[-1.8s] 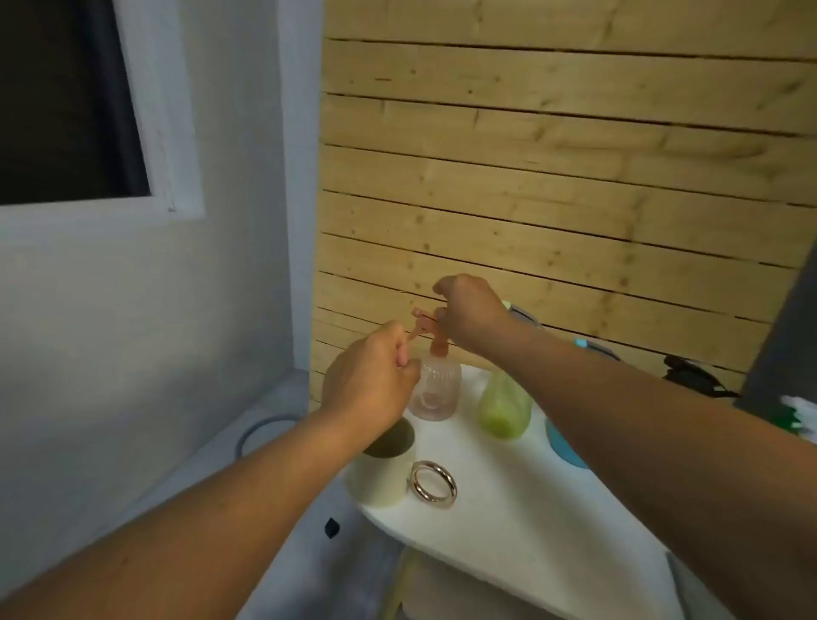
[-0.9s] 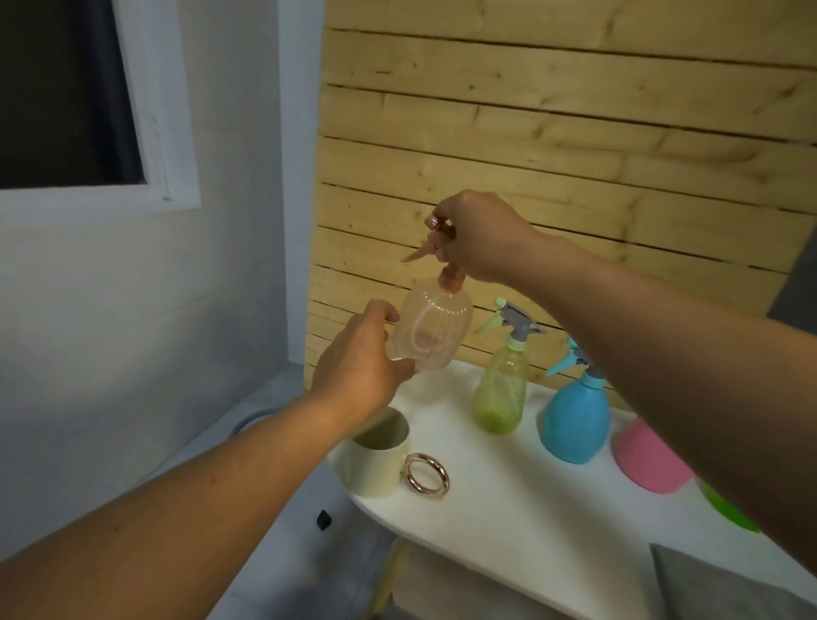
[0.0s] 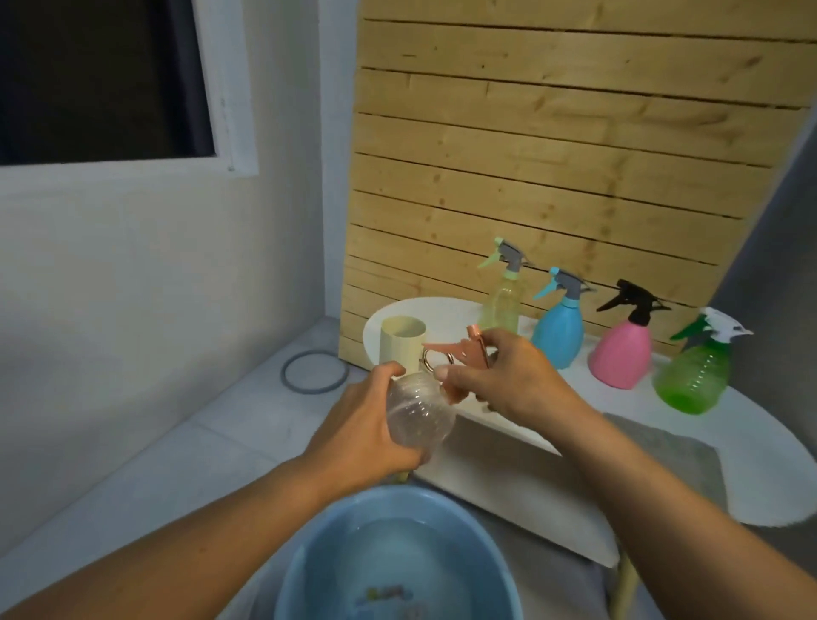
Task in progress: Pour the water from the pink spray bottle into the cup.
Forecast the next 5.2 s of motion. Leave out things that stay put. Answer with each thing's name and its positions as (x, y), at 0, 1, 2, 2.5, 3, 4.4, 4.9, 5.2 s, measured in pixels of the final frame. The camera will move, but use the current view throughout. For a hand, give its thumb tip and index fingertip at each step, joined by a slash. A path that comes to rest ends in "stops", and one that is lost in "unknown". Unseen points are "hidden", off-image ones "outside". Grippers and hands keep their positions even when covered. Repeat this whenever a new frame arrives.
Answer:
clear pink ribbed bottle: (420, 409) (429, 434) (394, 429) (376, 417) (398, 404) (387, 430) (354, 482) (340, 539)
salmon pink spray head with tube: (466, 355) (488, 406) (480, 383) (539, 351) (547, 387) (515, 396) stops
cream cup with metal ring handle: (402, 343) (402, 343) (402, 343) (402, 343) (402, 343) (402, 343) (386, 344) (388, 433)
left hand: (433, 461)/(408, 369) (422, 452)/(401, 389) (368, 389)/(387, 426) (353, 389)/(363, 413) (382, 418)/(396, 408) (401, 473)/(383, 399) (362, 539)/(353, 447) (354, 598)/(335, 504)
right hand: (434, 370)/(464, 349) (466, 396)/(475, 422) (453, 403)/(454, 403) (529, 360)/(517, 368) (538, 382)/(528, 389) (430, 345)/(442, 363) (429, 337)/(433, 359) (425, 427)/(432, 454)

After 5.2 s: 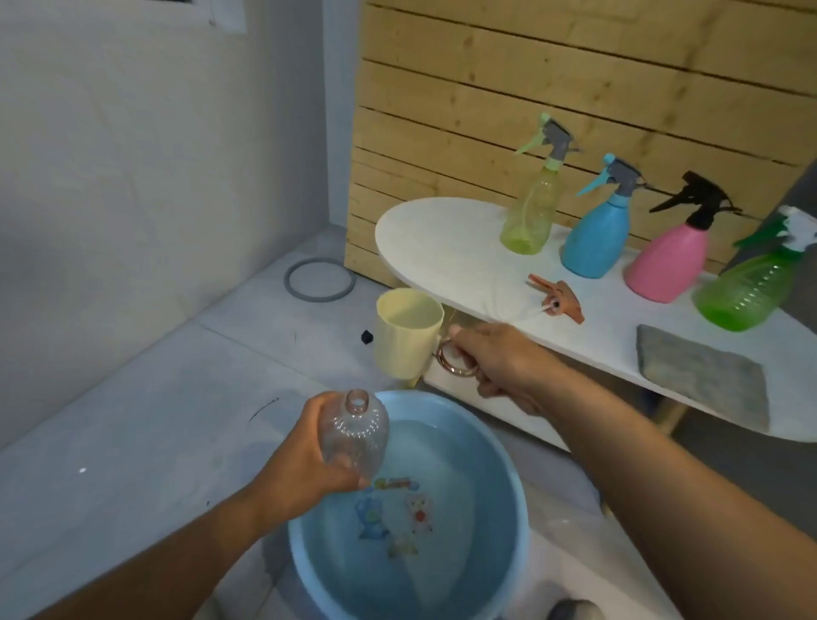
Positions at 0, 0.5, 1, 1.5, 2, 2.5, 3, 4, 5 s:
clear pink ribbed bottle: (354, 435) (361, 476) (363, 472) (360, 462) (347, 448) (363, 355) (386, 361) (386, 374) (379, 378)
cream cup with metal ring handle: (407, 332) (437, 473) (431, 477) (414, 485) (421, 464) (456, 329) (456, 309) (440, 324) (431, 325)
left hand: (369, 488)/(348, 402) (390, 527)/(356, 450) (387, 521)/(356, 444) (375, 507)/(353, 431) (358, 495)/(341, 414) (367, 410)/(359, 312) (385, 413)/(387, 315) (385, 428)/(383, 330) (381, 432)/(378, 334)
right hand: (450, 327)/(456, 355) (462, 468)/(460, 470) (450, 492)/(446, 478) (439, 477)/(451, 500) (449, 456)/(472, 463) (503, 308)/(533, 328) (499, 281)/(540, 296) (473, 295)/(496, 312) (466, 294)/(485, 305)

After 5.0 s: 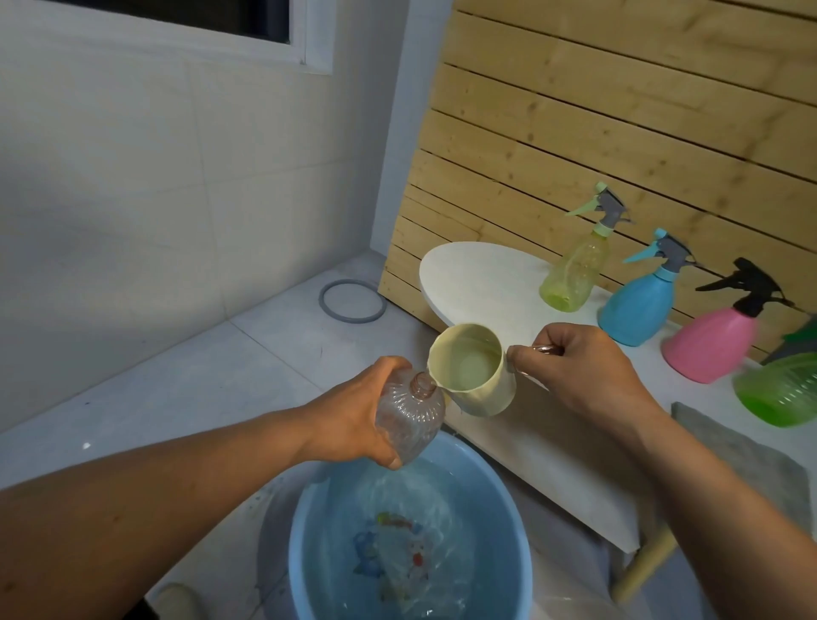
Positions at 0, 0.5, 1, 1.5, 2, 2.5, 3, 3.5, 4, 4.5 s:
right hand: (509, 344)/(527, 358) (510, 349)/(539, 372) (506, 345)/(533, 369) stops

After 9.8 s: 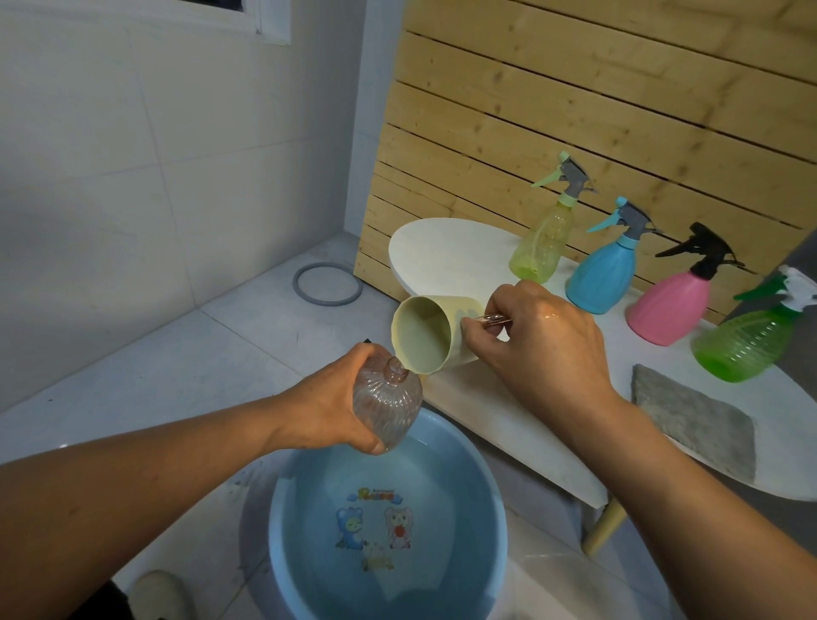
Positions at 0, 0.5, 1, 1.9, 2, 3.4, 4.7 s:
clear pink ribbed bottle: (387, 398) (388, 397) (388, 397) (390, 397) (390, 397) (391, 393) (365, 439)
cream cup with metal ring handle: (437, 334) (437, 333) (435, 330) (433, 324) (434, 324) (428, 311) (412, 477)
left hand: (388, 451)/(395, 358) (389, 450)/(396, 356) (390, 452)/(397, 358) (394, 449)/(398, 353) (394, 449)/(399, 355) (396, 446)/(396, 348) (372, 489)/(367, 401)
right hand: (467, 316)/(493, 329) (468, 314)/(490, 329) (468, 313)/(491, 329) (464, 311)/(487, 322) (463, 311)/(485, 320) (459, 314)/(484, 319) (429, 460)/(436, 470)

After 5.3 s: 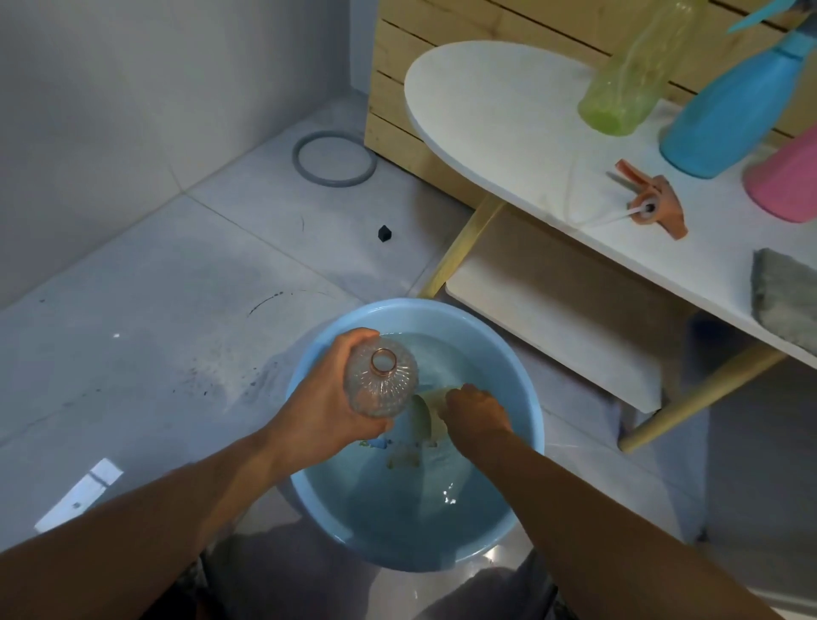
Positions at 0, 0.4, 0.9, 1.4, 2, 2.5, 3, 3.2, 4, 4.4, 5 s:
clear pink ribbed bottle: (380, 377) (375, 361) (345, 303) (408, 279) (420, 290) (413, 290) (405, 293) (405, 293) (408, 300) (411, 304) (414, 306)
cream cup with metal ring handle: (433, 415) (432, 392) (480, 289) (558, 174) (523, 202) (502, 215) (492, 221) (491, 218) (495, 219) (498, 218) (502, 215)
left hand: (394, 428)/(379, 338) (390, 414)/(374, 316) (360, 368)/(349, 243) (416, 361)/(421, 210) (427, 368)/(430, 230) (417, 362)/(420, 228) (412, 366)/(413, 231) (410, 366)/(410, 232) (414, 371)/(415, 238) (418, 375)/(419, 241) (421, 375)/(425, 239)
right hand: (453, 411)/(454, 401) (469, 390)/(483, 412) (539, 283)/(564, 306) (670, 123)/(748, 177) (607, 171)/(657, 226) (579, 185)/(603, 215) (570, 180)/(610, 230) (572, 179)/(610, 227) (577, 182)/(618, 230) (580, 180)/(620, 227) (584, 181)/(627, 228)

